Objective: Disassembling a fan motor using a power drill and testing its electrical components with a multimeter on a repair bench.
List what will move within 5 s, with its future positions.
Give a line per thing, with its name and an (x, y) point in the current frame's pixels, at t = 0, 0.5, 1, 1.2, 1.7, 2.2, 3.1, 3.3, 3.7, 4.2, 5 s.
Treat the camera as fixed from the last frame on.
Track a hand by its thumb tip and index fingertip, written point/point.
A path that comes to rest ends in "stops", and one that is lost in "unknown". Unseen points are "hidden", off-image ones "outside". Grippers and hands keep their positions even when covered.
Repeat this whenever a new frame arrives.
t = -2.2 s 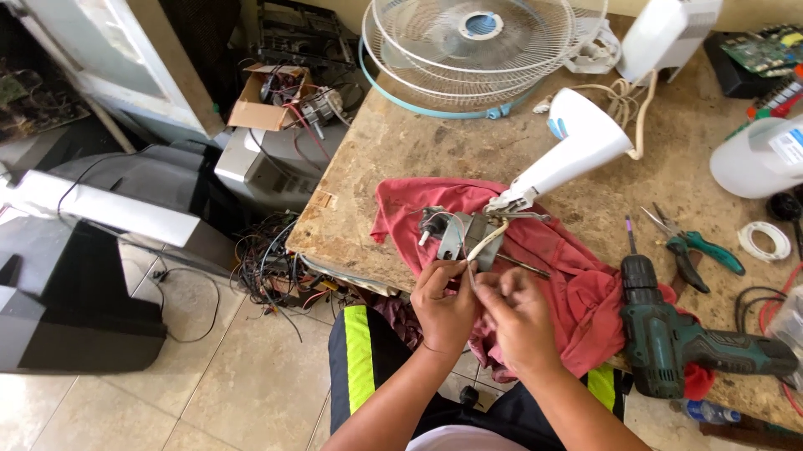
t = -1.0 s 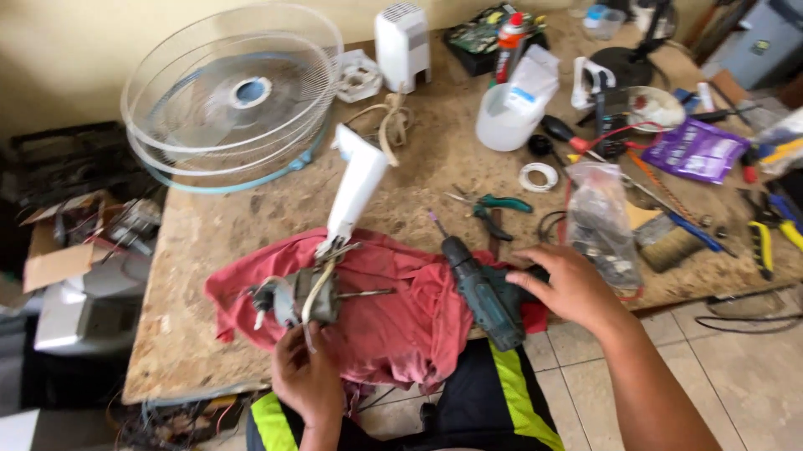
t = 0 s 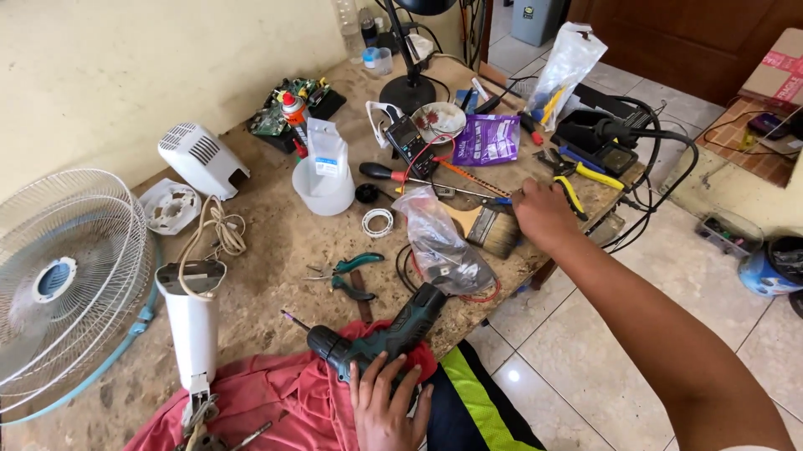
blue-handled cutters: (502, 200) (452, 218) outside outside outside outside outside outside outside (501, 203) (512, 207)
red cloth: (282, 401) (282, 401) (282, 401) (282, 401) (282, 401) (282, 401) (282, 401) (282, 401) (282, 401) (282, 401) outside
fan motor with white neck: (203, 438) (203, 438) (203, 438) outside outside outside outside stops
left hand: (429, 384)/(420, 369) (393, 408)/(391, 392) outside outside outside outside outside outside outside outside (359, 403)/(338, 385)
right hand: (526, 209)/(523, 200) (450, 238)/(457, 202) outside outside outside outside outside outside outside (486, 212)/(502, 194) (413, 330)/(365, 317)

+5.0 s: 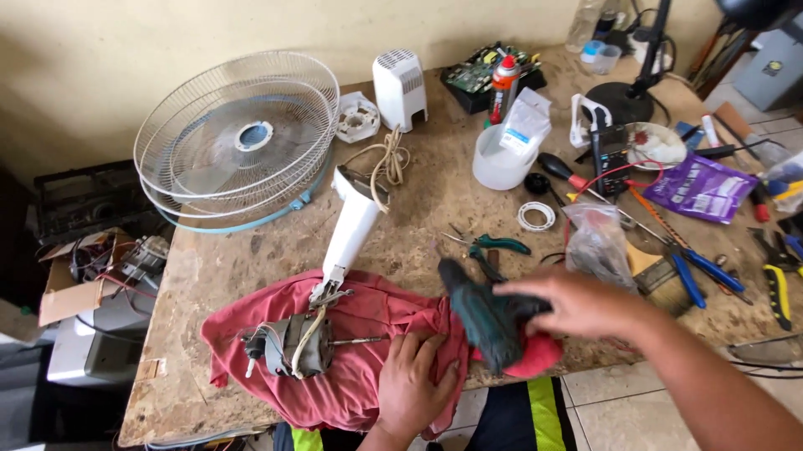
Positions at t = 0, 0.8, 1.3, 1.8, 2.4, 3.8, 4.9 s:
teal cordless drill: (487, 316) (450, 194) (457, 198) stops
red cloth: (358, 351) (402, 332) (403, 354) (393, 347) (377, 350) stops
fan motor with white neck: (295, 345) (295, 345) (295, 345) (296, 345) (278, 335) stops
clear plastic bag of parts: (597, 244) (597, 244) (597, 244) (597, 244) (597, 244) (464, 243) (433, 237)
left hand: (454, 362)/(443, 337) (415, 353)/(416, 339) outside/(454, 446) (339, 368)/(270, 381) (315, 363)/(239, 367) (447, 264)/(435, 265) (423, 290)/(408, 282)
right hand: (537, 329)/(494, 292) (466, 223)/(465, 206) (495, 443)/(483, 436) (443, 325)/(453, 311) (498, 262)/(508, 262) (500, 259)/(485, 252) (436, 175)/(418, 182)

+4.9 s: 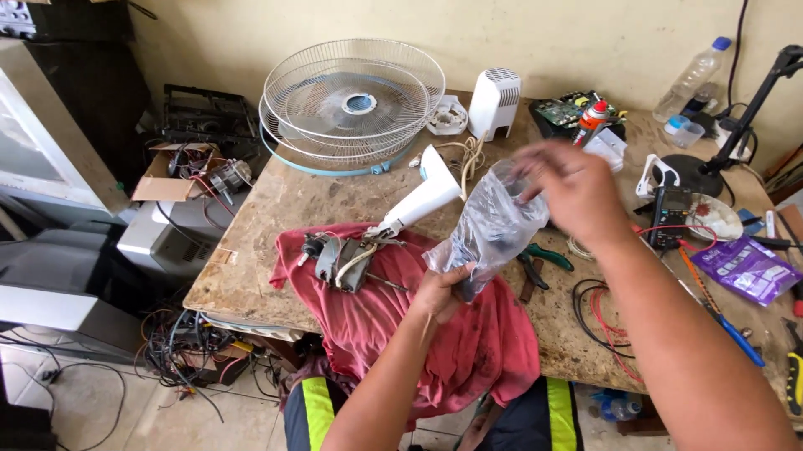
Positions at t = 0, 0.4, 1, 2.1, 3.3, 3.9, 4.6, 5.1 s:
clear plastic bag of parts: (487, 232) (452, 238) (391, 227) (492, 268) (567, 175) stops
small black capacitor with wires: hidden (576, 148) (426, 285) (430, 273) (421, 271) (418, 277) stops
black digital multimeter: (669, 217) (669, 217) (669, 217) (669, 217) hidden (679, 202) (669, 182) (645, 126)
left hand: (476, 259)/(465, 250) (434, 269)/(440, 257) (375, 256)/(382, 250) (470, 251)/(458, 239) (458, 290)/(446, 272) (494, 293)/(488, 277) (683, 221)/(650, 178) (667, 167)/(637, 130)
right hand: (542, 148)/(525, 151) (595, 87)/(588, 86) (457, 228)/(456, 232) (498, 295)/(508, 259) (576, 178)/(579, 153) (652, 198)/(682, 200) (655, 193)/(686, 146) (643, 277)/(655, 248)

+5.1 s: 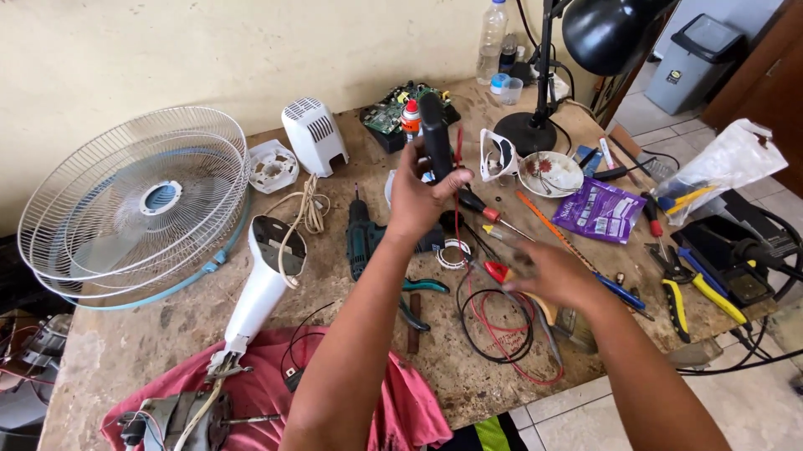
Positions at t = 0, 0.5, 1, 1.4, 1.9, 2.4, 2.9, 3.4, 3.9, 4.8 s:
black digital multimeter: (435, 138) (378, 131) (377, 91) (271, 198) hidden (283, 230) (504, 322) (487, 298) (488, 280) (486, 284)
wide wooden paintbrush: (547, 307) (541, 272) (553, 284) (567, 298) stops
left hand: (471, 177)/(433, 142) (429, 189)/(404, 136) (451, 170)/(402, 89) (418, 257)/(356, 103) outside/(75, 68) (260, 238)/(328, 186) (496, 331)/(475, 300) (439, 251)/(462, 266) (480, 240)/(477, 246) (480, 240)/(475, 248)
right hand: (506, 286)/(508, 245) (532, 278)/(529, 254) (491, 261)/(472, 258) (611, 255)/(565, 243) unknown

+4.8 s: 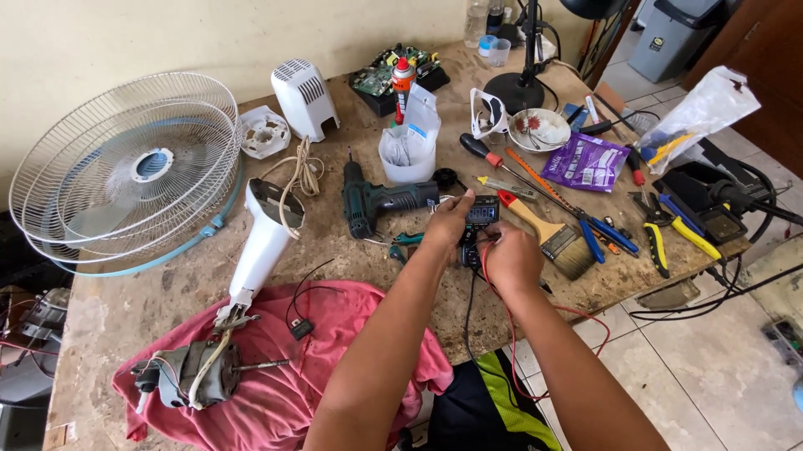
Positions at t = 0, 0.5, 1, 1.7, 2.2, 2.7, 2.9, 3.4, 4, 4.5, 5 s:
red-lead test probe: hidden (508, 248) (491, 243) (501, 244) (509, 258) stops
left hand: (471, 187)/(467, 198) (482, 197)/(468, 203) (475, 195)/(474, 204) (473, 194)/(472, 204) (485, 244)/(469, 209) stops
right hand: (482, 235)/(485, 235) (494, 253)/(499, 249) (479, 244)/(490, 243) (485, 245)/(492, 239) (502, 255)/(502, 243) (502, 258)/(494, 232) (503, 261)/(494, 233) (499, 260)/(490, 231) (501, 261)/(495, 235) (506, 261)/(497, 233) (502, 261)/(500, 239)

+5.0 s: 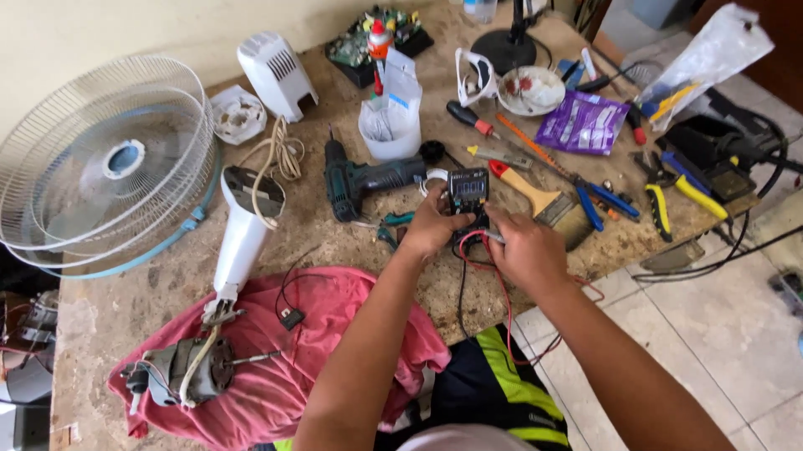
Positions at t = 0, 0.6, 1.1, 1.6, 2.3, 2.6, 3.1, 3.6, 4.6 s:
small black capacitor with wires: (291, 318) (291, 318) (293, 315) (301, 314) (317, 318) (325, 320) stops
red-lead test probe: (494, 236) (443, 249) (360, 298) (371, 297) (437, 311) (430, 378) (466, 275) (466, 268) (438, 275)
black-lead test probe: hidden (439, 249) (346, 300) (361, 296) (432, 312) (404, 361) (344, 337) (355, 322) (346, 325)
left hand: (475, 217)/(455, 184) (392, 234)/(380, 213) (282, 329)/(268, 302) (286, 306)/(283, 284) (316, 292)/(318, 268) (371, 349)/(372, 332) (361, 333)/(375, 338) (373, 320)/(372, 321) (365, 324)/(365, 327)
right hand: (493, 237)/(490, 214) (437, 255)/(426, 233) (339, 306)/(338, 291) (359, 303)/(356, 290) (425, 316)/(421, 299) (412, 373)/(402, 351) (458, 276)/(448, 255) (439, 269)/(430, 259) (407, 279)/(408, 277)

